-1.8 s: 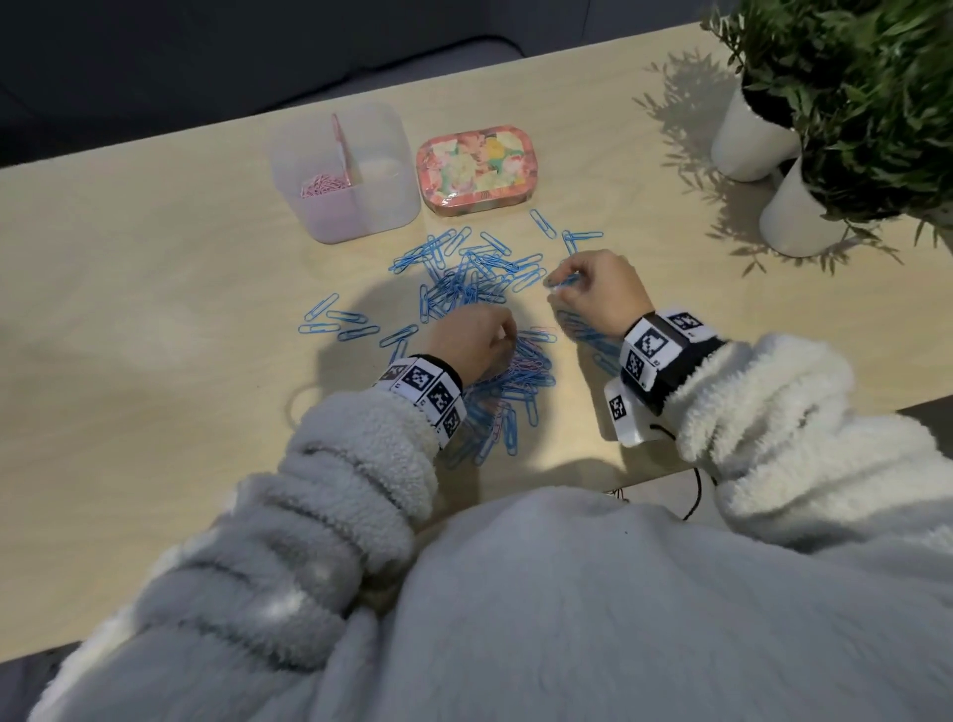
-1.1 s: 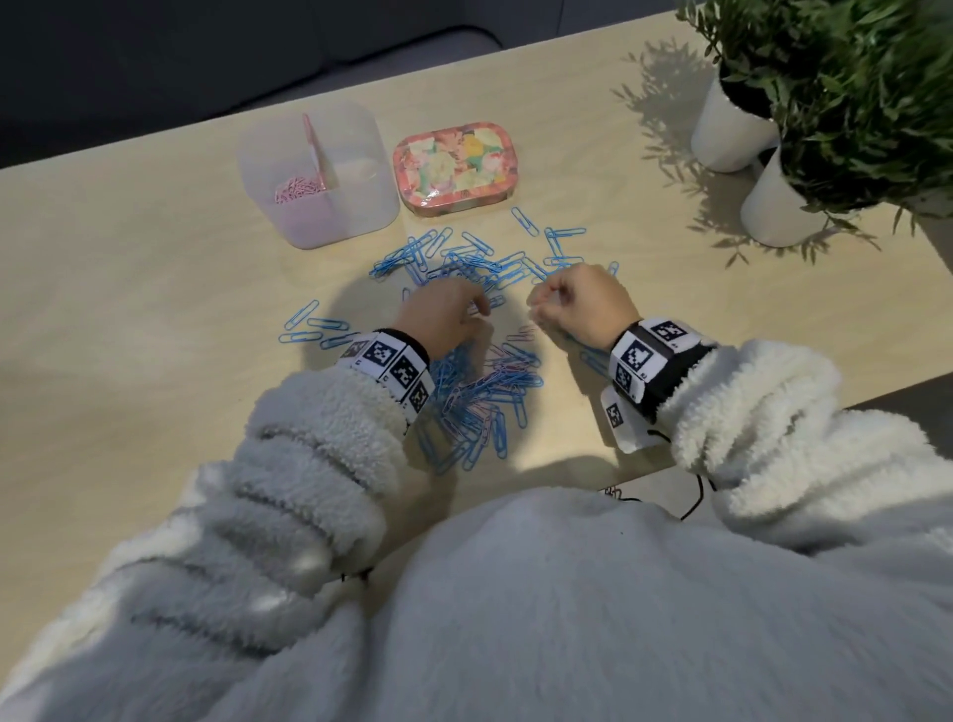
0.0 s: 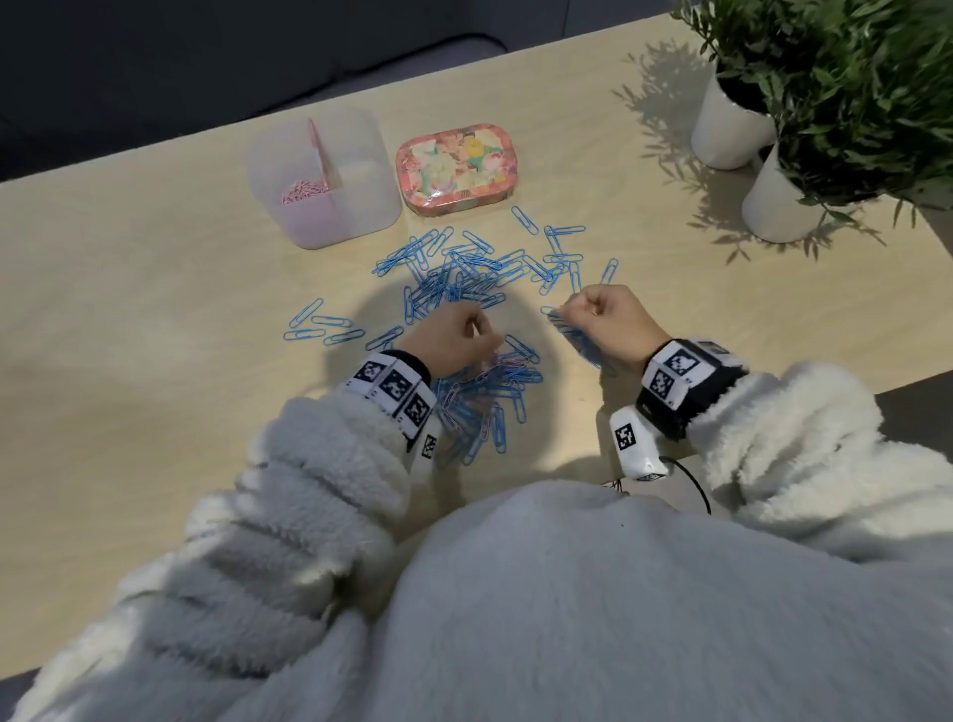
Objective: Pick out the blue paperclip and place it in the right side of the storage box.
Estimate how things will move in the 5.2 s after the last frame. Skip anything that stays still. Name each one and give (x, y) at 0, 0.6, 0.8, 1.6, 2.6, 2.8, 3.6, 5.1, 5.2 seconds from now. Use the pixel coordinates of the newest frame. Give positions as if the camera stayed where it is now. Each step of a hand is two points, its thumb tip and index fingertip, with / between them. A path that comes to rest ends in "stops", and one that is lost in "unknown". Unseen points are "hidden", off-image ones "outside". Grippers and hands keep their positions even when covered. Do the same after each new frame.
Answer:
left hand: (497, 335)/(485, 340) (475, 323)/(469, 332) (457, 323)/(468, 322) (494, 324)/(484, 326) (441, 339)/(429, 348) (417, 325)/(409, 343) (516, 352)/(507, 345) (508, 388)/(501, 378) (509, 389)/(503, 377)
right hand: (559, 308)/(571, 321) (559, 308)/(563, 317) (564, 303)/(552, 299) (515, 355)/(514, 350) (551, 310)/(549, 319) (565, 298)/(562, 307) (559, 321)/(565, 324) (559, 413)/(564, 411) (552, 438)/(567, 427)

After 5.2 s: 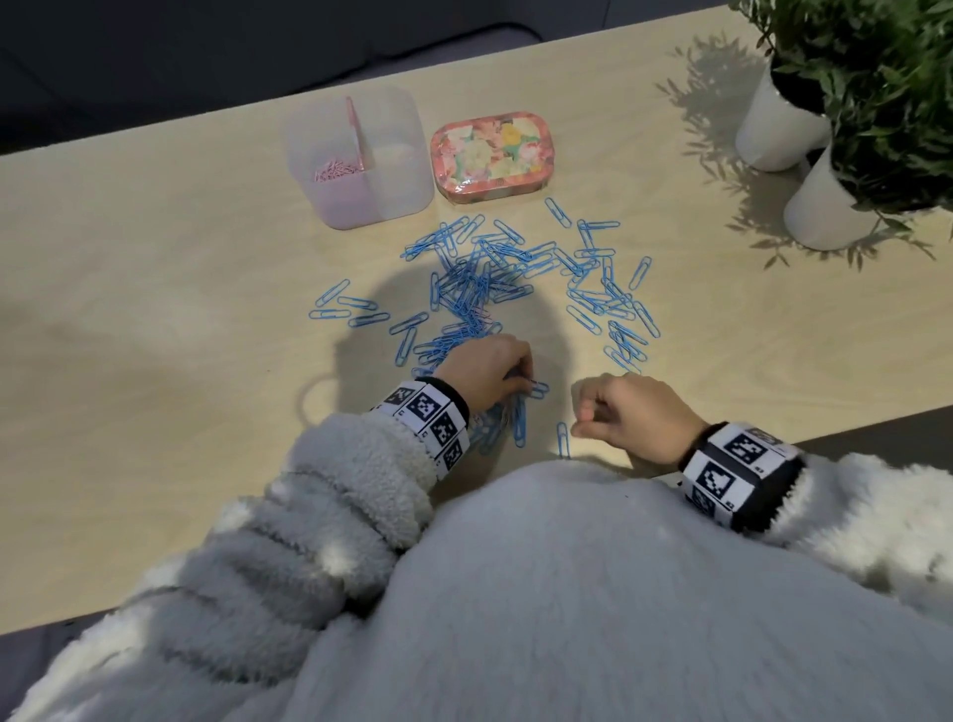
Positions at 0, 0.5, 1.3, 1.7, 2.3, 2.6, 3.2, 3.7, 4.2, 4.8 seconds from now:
few pink paperclips: hidden hidden (493, 331) hidden hidden hidden hidden (332, 160) hidden hidden
few pink paperclips: hidden hidden (563, 378) hidden hidden hidden hidden (543, 325) (339, 150) hidden
left hand: (532, 382)/(526, 370) (513, 367)/(505, 364) (485, 335)/(493, 348) (502, 396)/(490, 394) (473, 396)/(473, 382) (484, 390)/(490, 384) (378, 256)/(373, 267) (323, 137)/(326, 144) (298, 215)/(318, 204) (407, 389)/(408, 379)
right hand: (574, 435)/(590, 425) (597, 481)/(596, 483) (568, 385)/(560, 377) (570, 369)/(573, 370) (562, 399)/(555, 399) (494, 417)/(511, 392) (510, 389)/(507, 391) (521, 345)/(523, 349) (347, 133)/(335, 127) (432, 290)/(422, 295)

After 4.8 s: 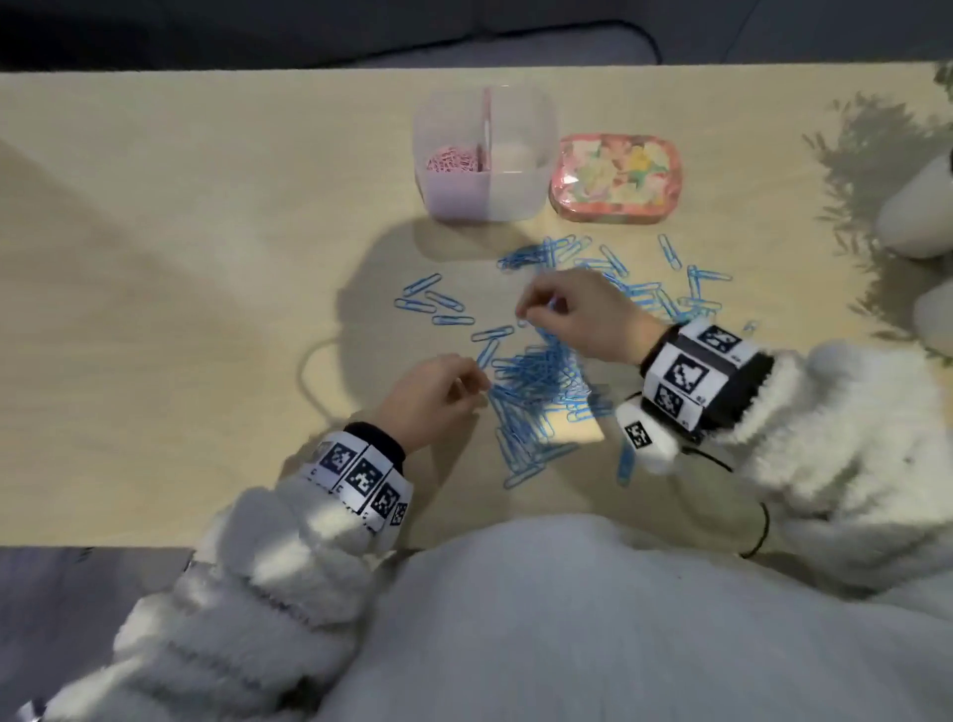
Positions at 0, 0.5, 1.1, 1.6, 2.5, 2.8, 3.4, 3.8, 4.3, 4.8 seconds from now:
left hand: (481, 403)/(484, 393) (504, 446)/(501, 421) (491, 389)/(503, 390) (548, 363)/(529, 376) (561, 362)/(558, 358) (546, 386)/(537, 359) (544, 351)/(538, 356) (527, 314)/(540, 326) (525, 332)/(519, 328) (569, 337)/(544, 339)
right hand: (533, 311)/(521, 313) (569, 433)/(561, 423) (536, 391)/(535, 384) (648, 342)/(642, 359) (675, 347)/(666, 348) (618, 366)/(621, 364) (597, 356)/(595, 348) (576, 368)/(580, 368) (602, 394)/(583, 390) (621, 340)/(609, 339)

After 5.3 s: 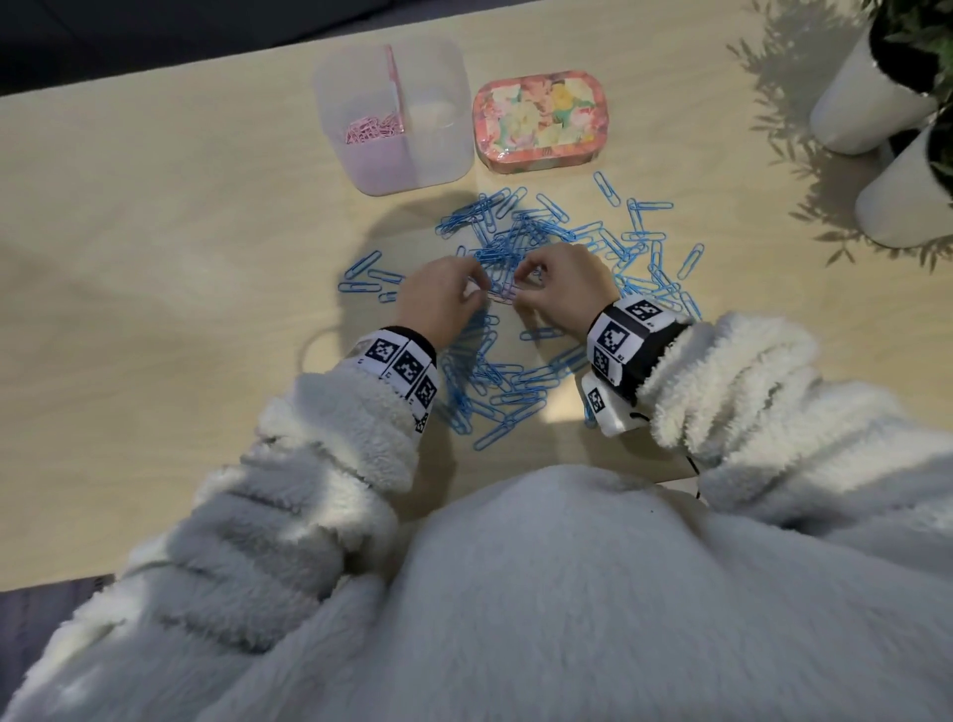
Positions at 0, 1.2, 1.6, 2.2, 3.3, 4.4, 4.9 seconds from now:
bunch of blue paperclips: hidden hidden hidden hidden hidden (512, 260) (493, 147)
left hand: (483, 287)/(483, 282) (364, 107)/(350, 87) (361, 192)/(360, 186) (408, 324)/(402, 294) (469, 266)/(466, 235) (479, 260)/(481, 252) (471, 283)/(475, 268)
right hand: (514, 294)/(518, 280) (541, 308)/(550, 306) (504, 306)/(517, 310) (364, 76)/(354, 87) (654, 212)/(651, 200) (511, 281)/(509, 252) (500, 146)/(504, 125)

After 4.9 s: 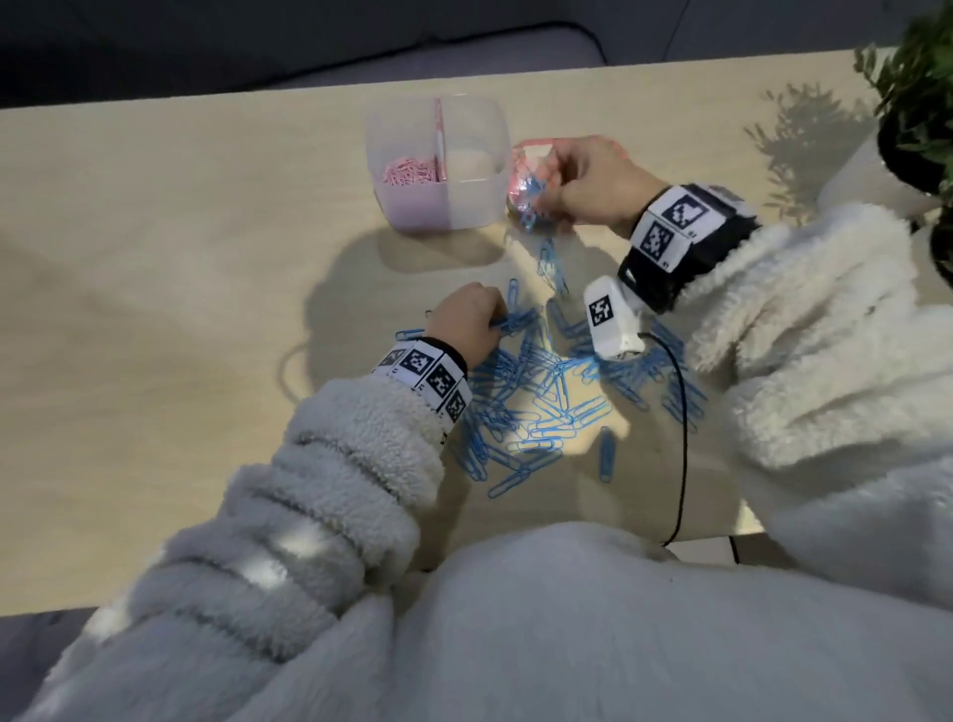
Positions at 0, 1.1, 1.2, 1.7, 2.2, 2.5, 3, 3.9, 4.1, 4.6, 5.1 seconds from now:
pile of blue paperclips: (539, 390) (539, 390) (539, 390) (519, 364) (517, 393) (539, 383) (539, 383) (539, 383) (568, 380) (565, 385) (547, 402)
few blue paperclips: (511, 322) (486, 177) hidden hidden hidden hidden hidden hidden hidden hidden hidden
bunch of blue paperclips: hidden hidden hidden hidden (491, 336) (517, 303) (489, 111) hidden hidden hidden hidden
few blue paperclips: hidden hidden hidden hidden (461, 342) (460, 348) (464, 268) hidden hidden hidden hidden
left hand: (494, 328)/(498, 313) (479, 137)/(480, 143) (474, 126)/(482, 146) (458, 369)/(433, 319) (451, 352)/(454, 336) (450, 357)/(452, 345) (459, 274)/(462, 265) (477, 143)/(487, 125) (499, 263)/(502, 256) (500, 388)/(476, 333) (507, 356)/(513, 345)
right hand: (536, 205)/(544, 188) (524, 229)/(522, 225) (512, 249)/(505, 239) (548, 271)/(554, 268) (501, 344)/(492, 326) (519, 305)/(513, 299) (494, 116)/(507, 119) (721, 372)/(738, 356) (674, 373)/(684, 343) (670, 332)/(679, 324) (564, 352)/(564, 335)

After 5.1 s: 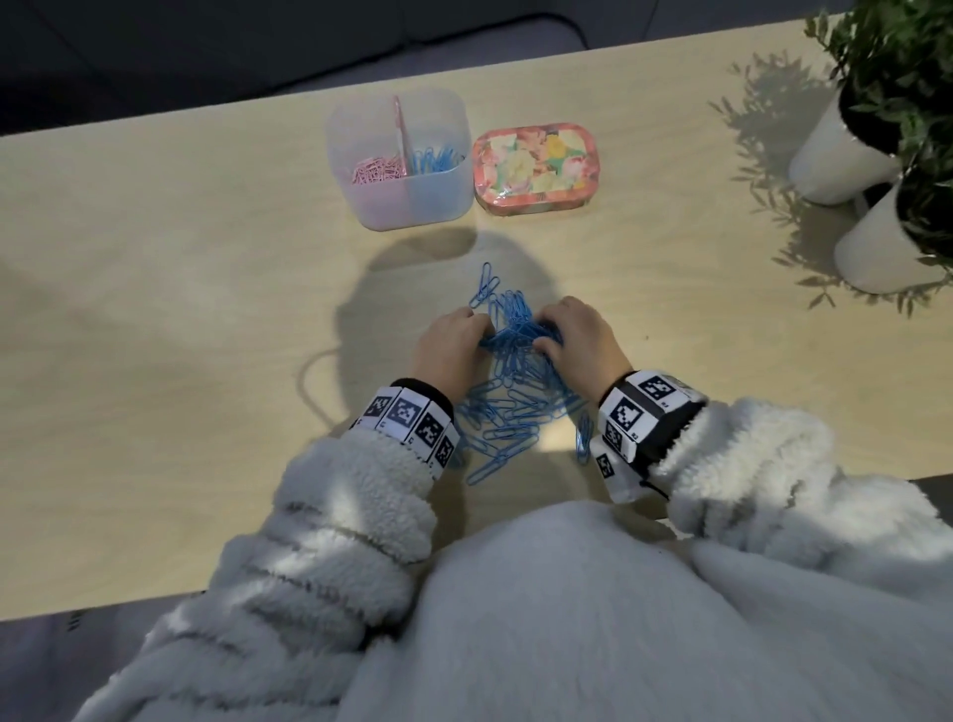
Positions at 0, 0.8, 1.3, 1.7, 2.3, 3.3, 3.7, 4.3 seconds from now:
pile of blue paperclips: (517, 387) (506, 370) (506, 370) (506, 370) (501, 366) (481, 392) (490, 373) (490, 373)
bunch of blue paperclips: (533, 333) (456, 90) hidden hidden hidden hidden hidden hidden
few blue paperclips: (493, 341) (440, 267) (423, 79) hidden hidden hidden hidden hidden
bunch of blue paperclips: hidden hidden hidden hidden hidden (477, 326) (486, 198) hidden
few blue paperclips: hidden hidden hidden hidden hidden (450, 330) (428, 315) (420, 114)
left hand: (480, 346)/(486, 335) (437, 280)/(436, 269) (425, 105)/(422, 94) (417, 166)/(428, 150) (493, 451)/(471, 352) (449, 338)/(447, 325) (419, 323)/(423, 315) (411, 127)/(418, 130)
right hand: (537, 338)/(537, 321) (470, 110)/(482, 108) (506, 133)/(484, 129) (569, 325)/(580, 284) (529, 399)/(527, 339) (477, 329)/(479, 319) (476, 197)/(474, 197) (489, 142)/(475, 151)

